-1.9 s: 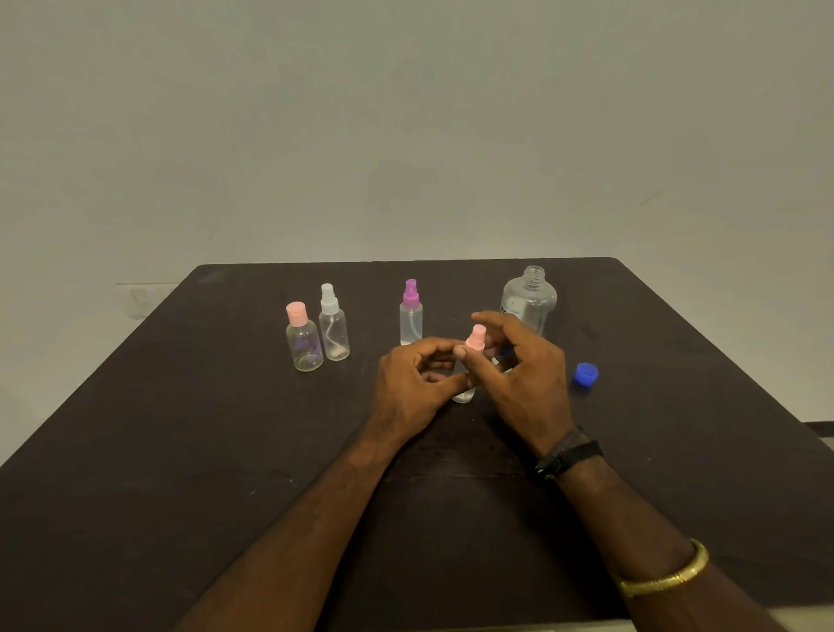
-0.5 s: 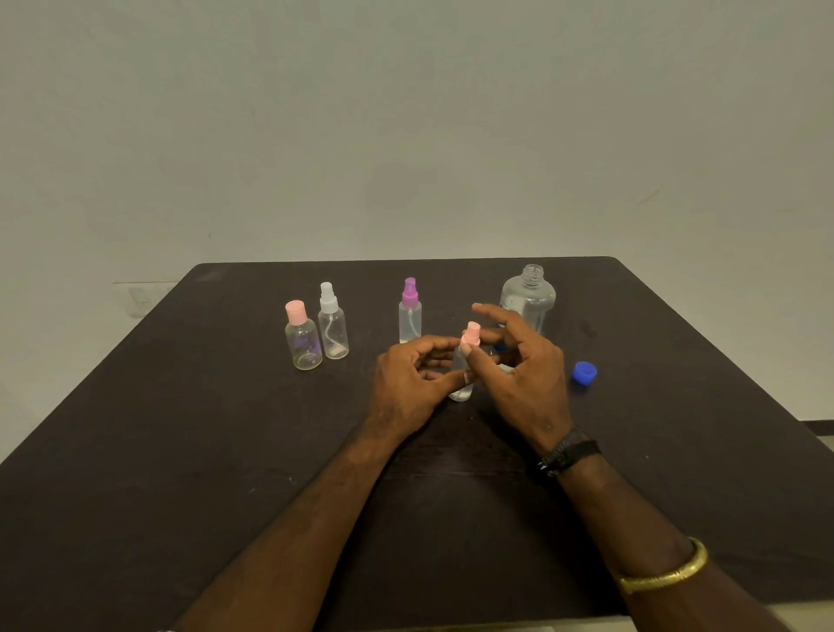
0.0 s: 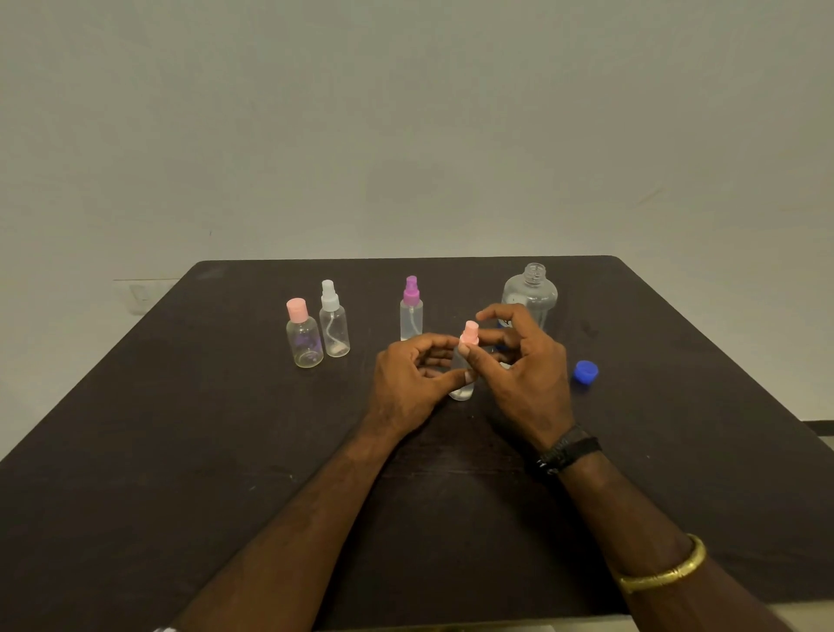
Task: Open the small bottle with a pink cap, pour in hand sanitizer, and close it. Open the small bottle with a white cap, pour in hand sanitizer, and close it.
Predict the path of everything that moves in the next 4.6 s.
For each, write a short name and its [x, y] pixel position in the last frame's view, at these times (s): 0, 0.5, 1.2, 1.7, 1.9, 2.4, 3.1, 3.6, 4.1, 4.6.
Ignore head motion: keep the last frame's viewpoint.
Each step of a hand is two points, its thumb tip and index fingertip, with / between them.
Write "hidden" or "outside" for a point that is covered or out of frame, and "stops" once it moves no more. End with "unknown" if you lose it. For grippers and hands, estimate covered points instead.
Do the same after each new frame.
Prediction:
small spray bottle with pink nozzle: [464, 362] [462, 359] [431, 318] [382, 312] [375, 313] stops
small clear bottle for white nozzle: [335, 331] [335, 331] [335, 331] [335, 331] [335, 331] [335, 331] [335, 331] [325, 316] [327, 315] [345, 290]
white spray cap with tube: [328, 295] [328, 295] [328, 295] [328, 295] [328, 295] [328, 295] [328, 295] [327, 291] [329, 289] [356, 248]
left hand: [470, 371]/[455, 341] [469, 367]/[454, 336] [433, 346]/[416, 332] [391, 332]/[377, 326] [384, 334]/[373, 329] [382, 334]/[372, 329] [379, 329]/[370, 324] [356, 318]/[365, 326] [349, 317]/[361, 328] [397, 321]/[384, 325]
right hand: [463, 345]/[481, 316] [464, 340]/[480, 312] [435, 299]/[453, 273] [381, 293]/[392, 273] [372, 293]/[383, 274] [366, 301]/[373, 283] [371, 294]/[374, 282] [326, 282]/[330, 257] [323, 282]/[324, 271] [347, 241]/[355, 225]

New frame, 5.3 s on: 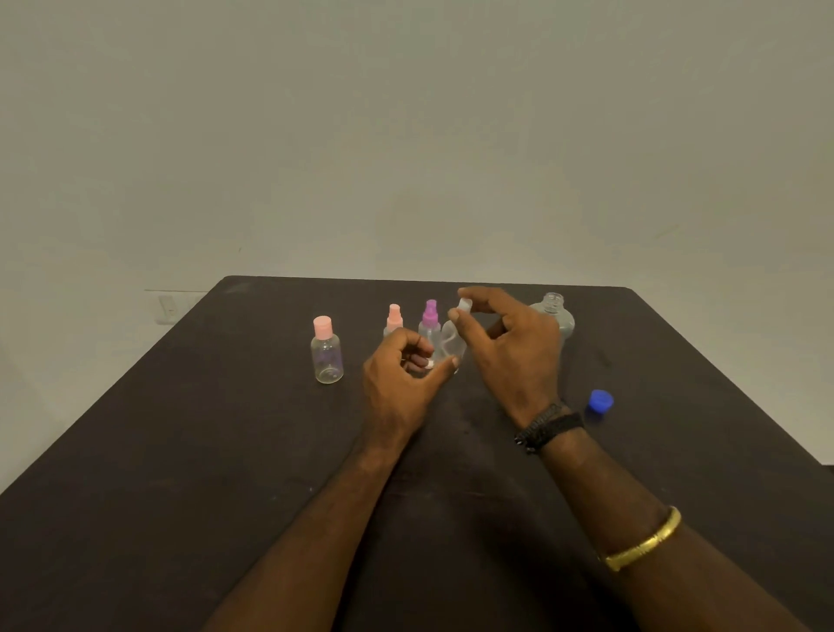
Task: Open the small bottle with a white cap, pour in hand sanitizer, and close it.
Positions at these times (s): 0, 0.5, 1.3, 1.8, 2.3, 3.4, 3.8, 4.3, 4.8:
small clear bottle for white nozzle: [451, 344] [453, 379] [461, 390] [463, 390] [463, 391] [464, 385] [457, 379] stops
white spray cap with tube: [463, 309] [463, 341] [473, 350] [477, 350] [479, 349] [494, 336] [541, 310] [521, 347] [499, 395]
left hand: [455, 357]/[430, 352] [464, 368]/[447, 351] [466, 379]/[453, 355] [468, 380]/[452, 354] [469, 379]/[452, 353] [474, 382]/[450, 354] [469, 375]/[453, 351] [460, 368]/[444, 346] [463, 372]/[445, 351]
right hand: [459, 306]/[466, 290] [455, 344]/[466, 323] [452, 360]/[477, 312] [455, 359]/[484, 314] [460, 360]/[484, 315] [483, 345]/[494, 299] [525, 316]/[550, 285] [501, 348]/[503, 329] [483, 389]/[493, 386]

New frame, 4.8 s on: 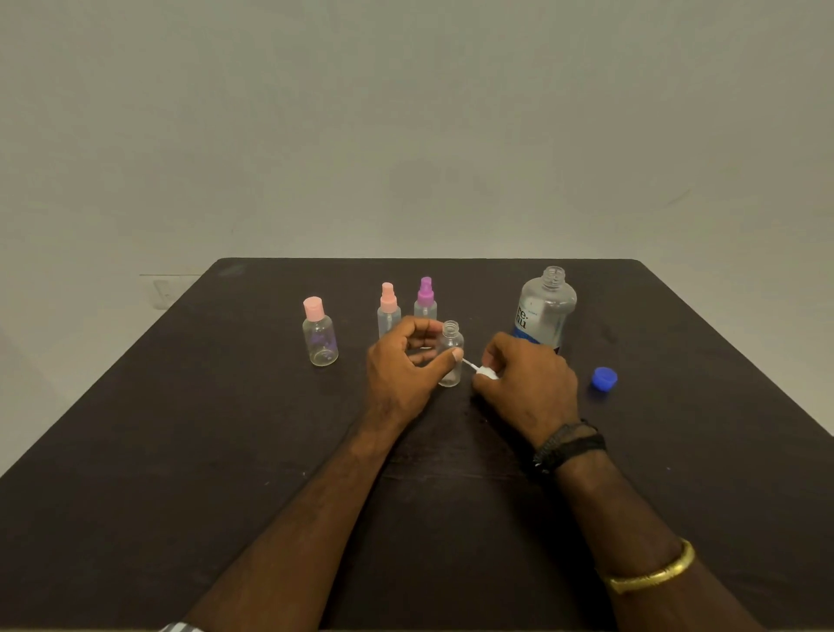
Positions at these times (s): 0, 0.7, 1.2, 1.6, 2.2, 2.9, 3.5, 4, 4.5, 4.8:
small clear bottle for white nozzle: [450, 356] [458, 357] [467, 360] [468, 363] [471, 357] [478, 356] stops
white spray cap with tube: [486, 374] [468, 402] stops
large clear bottle with blue label: [545, 317] [545, 317] [566, 317] [565, 320] [550, 309] [558, 297] [557, 291] [557, 288] [562, 284] [564, 282]
left hand: [458, 350]/[439, 329] [468, 358]/[446, 327] [475, 366]/[455, 331] [476, 370]/[457, 334] [474, 362]/[455, 325] [479, 359]/[462, 322] stops
right hand: [479, 367]/[490, 364] [505, 326]/[515, 328] [510, 326]/[582, 284] [513, 330]/[569, 285] [529, 325]/[541, 271] [546, 315]/[535, 270] [556, 315]/[533, 266] [562, 313]/[532, 263] [571, 312]/[536, 260] [570, 310]/[538, 256]

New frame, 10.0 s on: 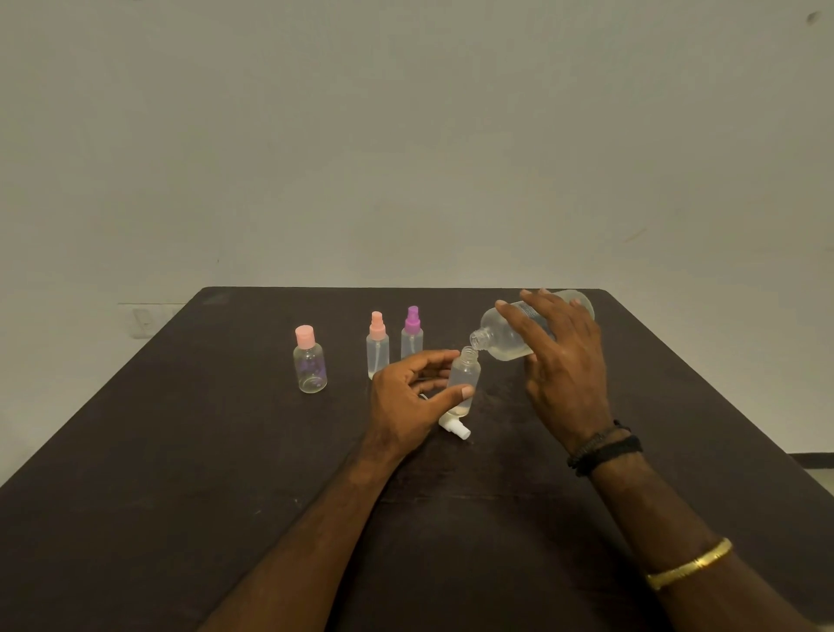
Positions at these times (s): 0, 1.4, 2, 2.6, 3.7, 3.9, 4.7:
small clear bottle for white nozzle: [464, 382] [445, 370] [426, 361] [425, 361] [423, 362] [432, 366] [448, 379]
white spray cap with tube: [455, 425] [455, 425] [455, 425] [449, 420] [502, 337] [492, 338] [458, 343]
large clear bottle with blue label: [533, 326] [505, 352] stops
left hand: [465, 384]/[447, 349] [449, 371]/[428, 339] [433, 363]/[412, 336] [433, 363]/[410, 335] [433, 363]/[409, 337] [442, 368]/[418, 339] [454, 379]/[436, 347]
right hand: [543, 350]/[511, 300] [486, 361]/[530, 311] [483, 344]/[510, 304] [433, 420]/[449, 398] [497, 340]/[503, 324] [483, 346]/[491, 322] [456, 350]/[457, 319]

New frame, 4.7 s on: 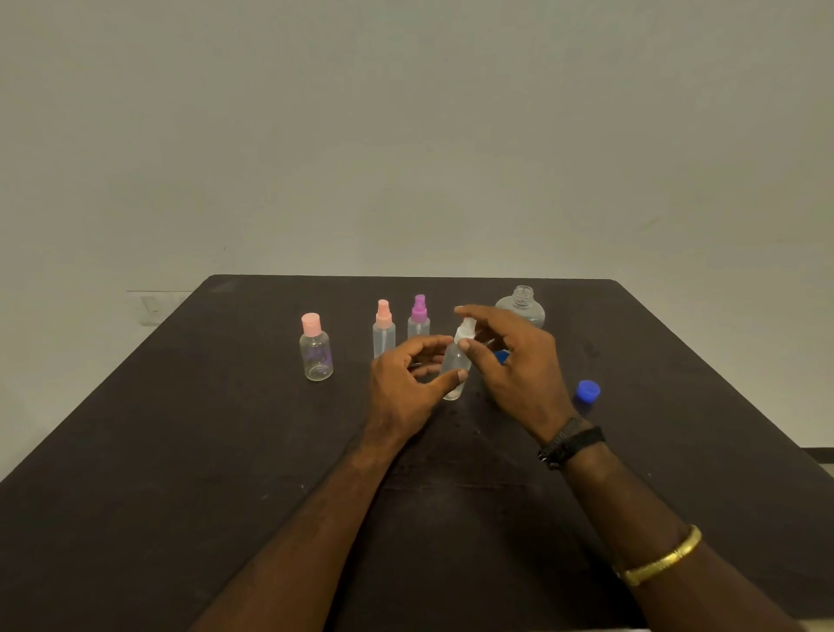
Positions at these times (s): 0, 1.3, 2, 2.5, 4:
right hand: [463, 339]/[464, 307] [451, 343]/[466, 312] [465, 342]/[467, 311] [459, 335]/[467, 310] [445, 326]/[457, 305]

